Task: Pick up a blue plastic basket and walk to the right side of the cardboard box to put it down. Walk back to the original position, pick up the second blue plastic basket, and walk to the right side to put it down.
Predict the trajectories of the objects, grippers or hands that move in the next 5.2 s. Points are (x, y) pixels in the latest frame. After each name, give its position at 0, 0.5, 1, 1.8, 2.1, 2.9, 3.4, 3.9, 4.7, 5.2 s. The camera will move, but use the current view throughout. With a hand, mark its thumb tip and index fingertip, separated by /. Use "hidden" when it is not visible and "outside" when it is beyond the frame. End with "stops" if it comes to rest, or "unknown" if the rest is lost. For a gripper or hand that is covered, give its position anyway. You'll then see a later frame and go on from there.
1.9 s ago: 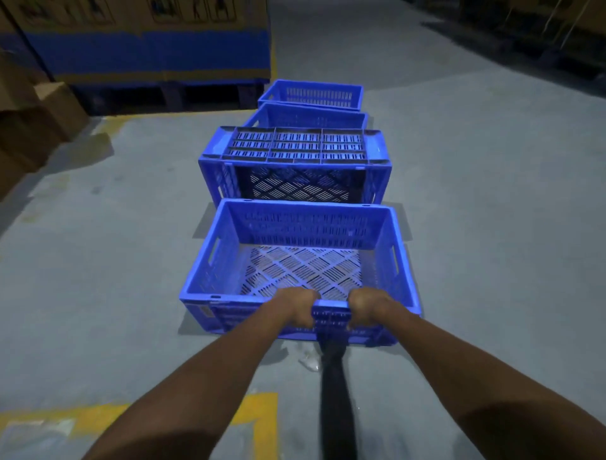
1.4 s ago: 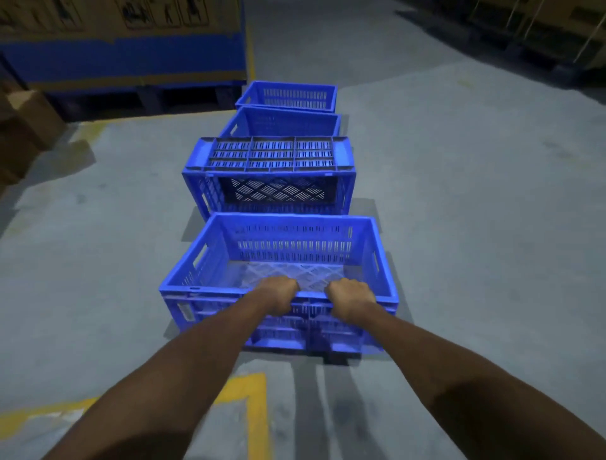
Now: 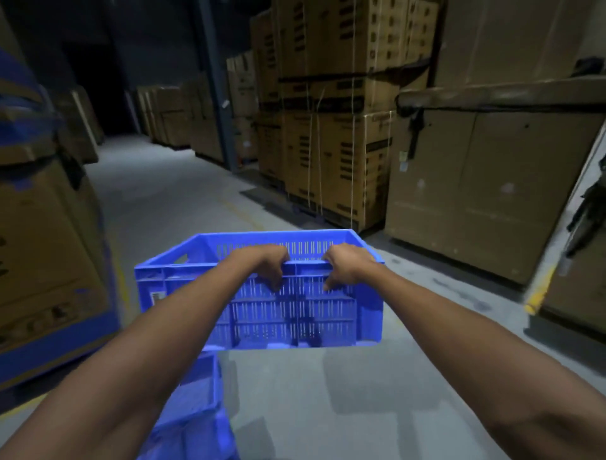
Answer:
blue plastic basket: (265, 289) (337, 187) (372, 155) (421, 153) (427, 177) (428, 257) (427, 265) stops
left hand: (275, 292)/(276, 282) (351, 198)/(347, 188) (380, 164)/(378, 158) (426, 162)/(425, 158) (429, 187)/(428, 185) (428, 265)/(427, 263) (428, 273)/(427, 272) (427, 275)/(426, 273) (438, 229)/(442, 219) (447, 168)/(448, 154)
right hand: (322, 291)/(331, 272) (374, 198)/(382, 188) (397, 166)/(402, 159) (440, 162)/(445, 160) (442, 188)/(445, 187) (439, 267)/(440, 266) (439, 277)/(440, 276) (438, 278)/(440, 278) (440, 233)/(448, 223) (454, 167)/(461, 154)

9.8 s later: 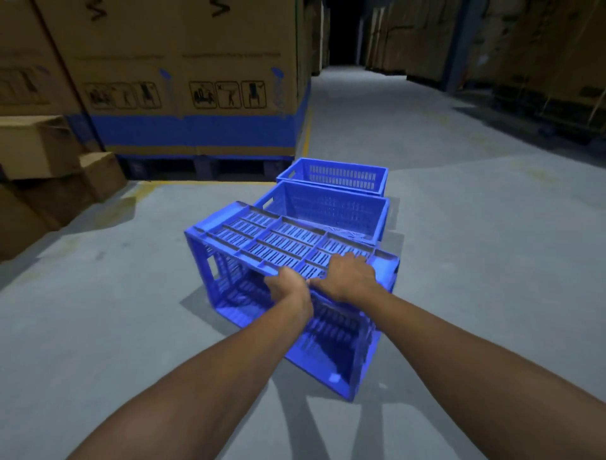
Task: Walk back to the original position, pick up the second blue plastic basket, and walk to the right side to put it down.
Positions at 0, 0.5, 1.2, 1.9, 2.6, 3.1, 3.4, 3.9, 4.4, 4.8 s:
blue plastic basket: (289, 289) (283, 310) outside hidden hidden hidden outside outside outside outside
left hand: (282, 270)/(276, 277) (293, 218)/(273, 231) unknown
right hand: (306, 279)/(336, 266) (303, 252)/(323, 254) unknown

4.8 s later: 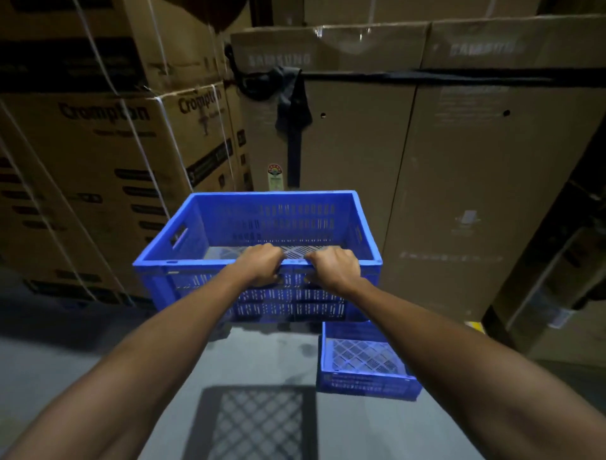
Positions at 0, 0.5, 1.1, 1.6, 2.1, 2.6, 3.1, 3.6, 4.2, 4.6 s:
blue plastic basket: (263, 256) (290, 300) (291, 335) (301, 334) (320, 335) (341, 337) (357, 337) (368, 337) stops
left hand: (281, 278)/(276, 268) (305, 319)/(302, 312) (302, 350)/(300, 345) (313, 349)/(313, 344) (333, 351)/(332, 346) (353, 352)/(353, 346) (370, 353)/(370, 348) (383, 355)/(383, 349) (385, 354)/(386, 349) (396, 362)/(388, 347)
right hand: (305, 273)/(309, 264) (319, 318)/(321, 312) (315, 351)/(316, 347) (324, 351)/(330, 346) (344, 352)/(350, 347) (365, 354)/(371, 349) (383, 355)/(389, 350) (397, 357)/(402, 350) stops

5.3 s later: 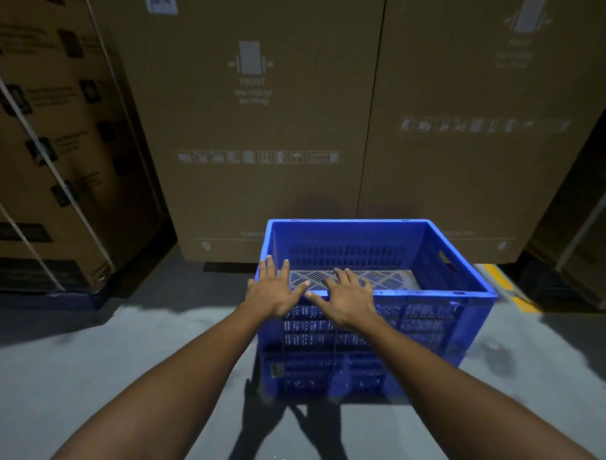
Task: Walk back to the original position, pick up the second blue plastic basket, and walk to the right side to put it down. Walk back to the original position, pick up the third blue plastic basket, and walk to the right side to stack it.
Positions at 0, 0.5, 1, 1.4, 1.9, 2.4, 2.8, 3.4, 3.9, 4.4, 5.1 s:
blue plastic basket: (369, 287) (369, 286) (348, 296) stops
left hand: (307, 281)/(283, 257) (305, 278)/(286, 261) (309, 287)/(288, 262) (292, 211)/(277, 182) unknown
right hand: (308, 291)/(325, 278) (306, 289)/(322, 273) (306, 324)/(321, 277) (309, 263)/(327, 206) outside unknown

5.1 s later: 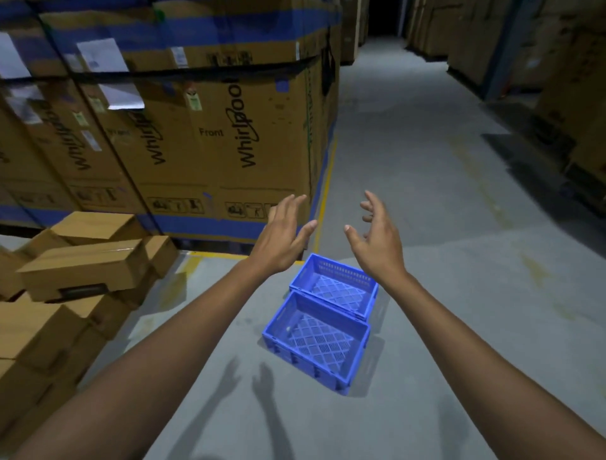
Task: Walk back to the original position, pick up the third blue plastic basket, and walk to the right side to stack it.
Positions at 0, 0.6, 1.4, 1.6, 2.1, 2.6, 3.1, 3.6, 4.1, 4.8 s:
blue plastic basket: (317, 340) (317, 340) (317, 340) (313, 341) (314, 342) (306, 350) (292, 280) (294, 226) (390, 212) (550, 173)
left hand: (315, 220)/(303, 196) (289, 249)/(289, 234) (311, 351)/(315, 335) (313, 370)/(320, 350) (311, 361)/(312, 359) (304, 364)/(307, 361) (292, 300)/(298, 296) (291, 247)/(301, 247) (393, 218)/(402, 214) (559, 186)/(566, 175)
right hand: (347, 227)/(368, 192) (310, 260)/(325, 236) (313, 357)/(321, 334) (314, 371)/(322, 353) (323, 368)/(324, 363) (318, 371)/(316, 368) (309, 308)/(308, 302) (309, 259)/(310, 254) (416, 243)/(430, 234) (589, 186)/(600, 177)

